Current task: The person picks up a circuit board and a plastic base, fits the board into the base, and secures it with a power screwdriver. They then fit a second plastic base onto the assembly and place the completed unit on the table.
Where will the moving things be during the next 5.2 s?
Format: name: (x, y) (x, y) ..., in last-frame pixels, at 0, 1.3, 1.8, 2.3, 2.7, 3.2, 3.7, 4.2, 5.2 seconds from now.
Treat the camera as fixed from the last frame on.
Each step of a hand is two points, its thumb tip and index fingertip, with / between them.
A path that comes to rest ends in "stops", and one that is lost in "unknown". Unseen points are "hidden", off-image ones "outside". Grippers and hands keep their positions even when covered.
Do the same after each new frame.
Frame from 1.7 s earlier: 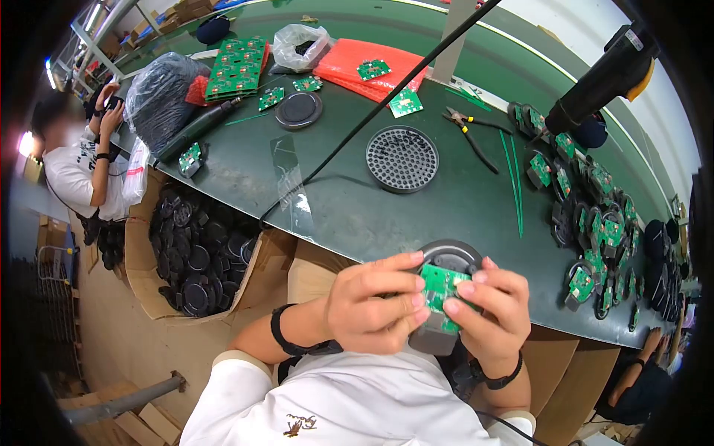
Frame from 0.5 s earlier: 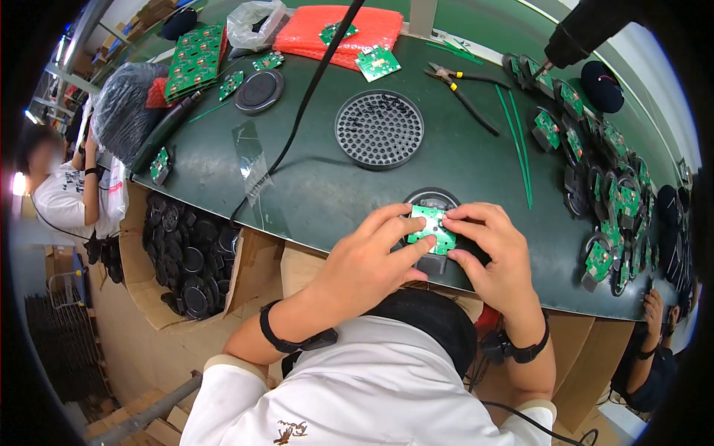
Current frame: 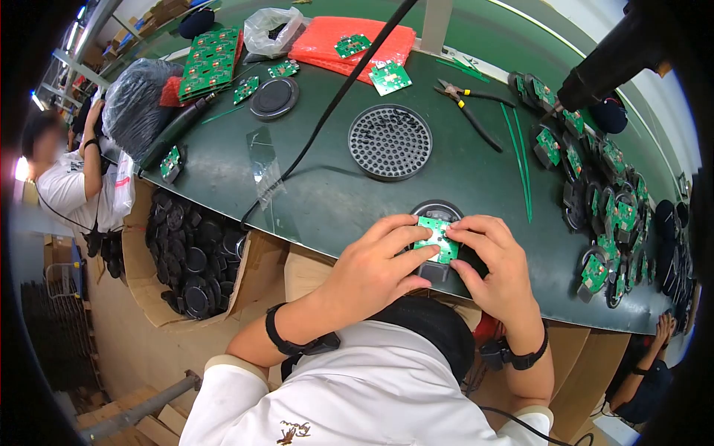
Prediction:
round black plastic base: (436, 233) (430, 249) (430, 249) (430, 249) (430, 249) (434, 244) stops
black and orange power screwdriver: (611, 60) (605, 32) (651, 161) (597, 157) (567, 153) (556, 164) (541, 158) (554, 171) (545, 161)
tiny black screw: hidden hidden (432, 213) (444, 222) (439, 220) hidden hidden hidden hidden
left hand: (422, 288)/(434, 251) (391, 116)/(385, 114) (418, 210)/(427, 205) (424, 233)/(436, 216) (422, 231)/(432, 215) (426, 263)/(426, 224) (434, 289)/(428, 241) (422, 244)/(417, 216) (436, 287)/(430, 245)

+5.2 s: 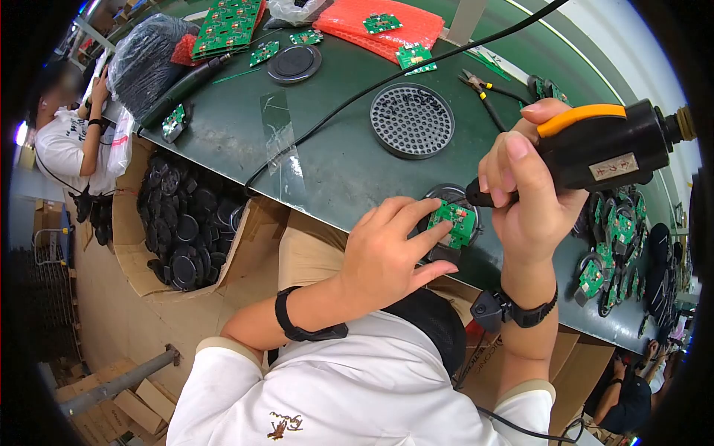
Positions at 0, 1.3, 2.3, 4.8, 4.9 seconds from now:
round black plastic base: (450, 222) (450, 219) (492, 250) hidden hidden
black and orange power screwdriver: (580, 152) (562, 157) (641, 61) stops
left hand: (448, 271)/(447, 226) (445, 271)/(448, 219) (458, 254)/(490, 224) (182, 130)/(164, 123) (189, 131)/(167, 122)
right hand: (511, 133)/(519, 97) (480, 142)/(503, 125) (484, 249)/(498, 221) (616, 293)/(619, 286) (576, 285)/(579, 275)

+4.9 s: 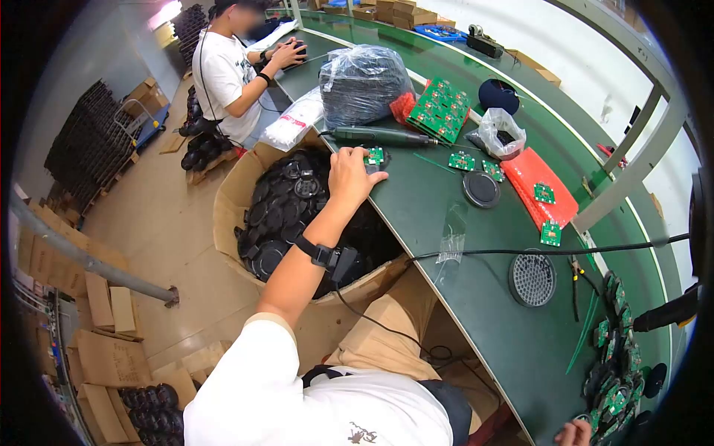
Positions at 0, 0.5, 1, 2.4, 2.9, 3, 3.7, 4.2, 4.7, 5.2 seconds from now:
black base with circuit board fitted: (375, 158) (393, 165) (383, 166) stops
green circuit board: (462, 162) (462, 162) (467, 136) (523, 380) (525, 363) (531, 353) (548, 352) (549, 365) stops
round black plastic base: hidden hidden hidden hidden (374, 262) (427, 238) (527, 351) (512, 351) (513, 358) (519, 354)
round black plastic base: hidden hidden hidden hidden (434, 254) (480, 231) (491, 231) stops
left hand: (377, 176)/(365, 153) (407, 182)/(396, 152) (460, 140)/(457, 137) (341, 209)/(340, 206) (421, 229)/(402, 228) (471, 208)/(453, 202) (511, 371)/(534, 368) (492, 376)/(518, 349) (487, 350)/(509, 343) (508, 365)/(531, 348)
right hand: (568, 426)/(573, 420) (518, 366)/(519, 363) (511, 357)/(512, 351) (530, 374)/(536, 365) (533, 360)/(541, 355) (541, 353)/(549, 345) (539, 367)/(556, 352) (535, 378)/(559, 361) stops

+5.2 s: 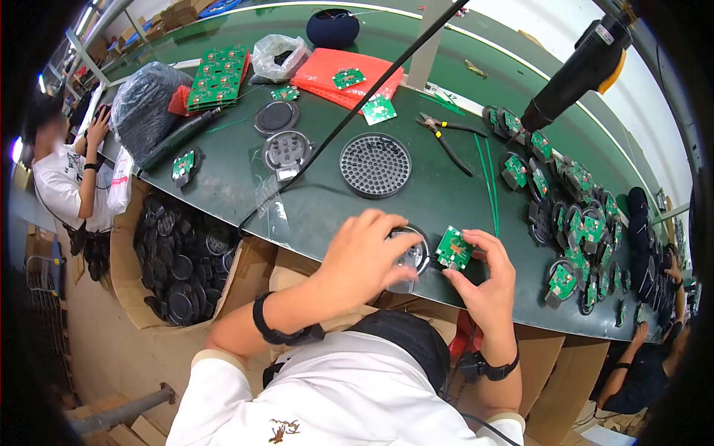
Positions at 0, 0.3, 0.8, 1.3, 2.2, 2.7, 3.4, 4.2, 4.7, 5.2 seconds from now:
green circuit board: (453, 249) (441, 249) (433, 236) (422, 252) (422, 243) (432, 253) (432, 269) (415, 262) stops
round black plastic base: (406, 253) (417, 251) (411, 244) (412, 259) (421, 251) (433, 268) (433, 290) (415, 258) (416, 252) (417, 252)
left hand: (402, 270)/(416, 239) (417, 298)/(429, 212) (417, 279)/(412, 203) (407, 267)/(433, 232) (399, 272)/(413, 242) (410, 268)/(421, 249) (402, 271)/(424, 265) (398, 300)/(408, 266) (401, 299)/(410, 259) (399, 298)/(401, 262)
right hand: (449, 270)/(467, 236) (435, 274)/(452, 243) (423, 265)/(437, 228) (429, 268)/(438, 241) (438, 269)/(433, 249) (436, 272)/(442, 257) (435, 287)/(440, 276) (430, 277)/(428, 260) (422, 259)/(425, 248) (423, 258)/(426, 251)

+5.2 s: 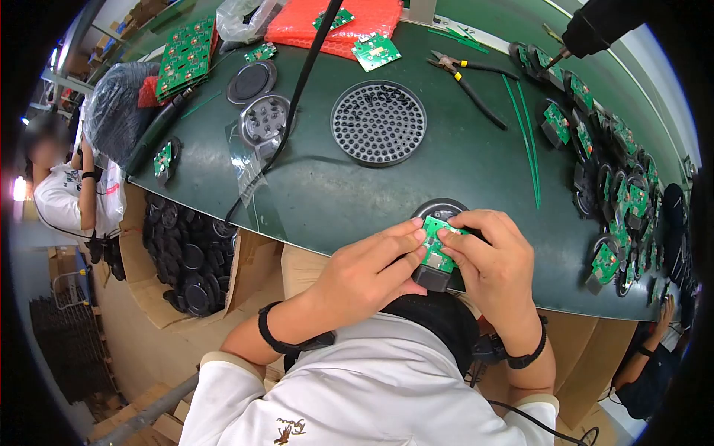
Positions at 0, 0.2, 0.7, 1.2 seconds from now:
left hand: (419, 294)/(419, 251) (419, 291)/(418, 251) (419, 290)/(419, 252) (419, 292)/(434, 249)
right hand: (448, 244)/(451, 237) (450, 246)/(451, 237) (449, 246)/(451, 237) (466, 245)/(451, 234)

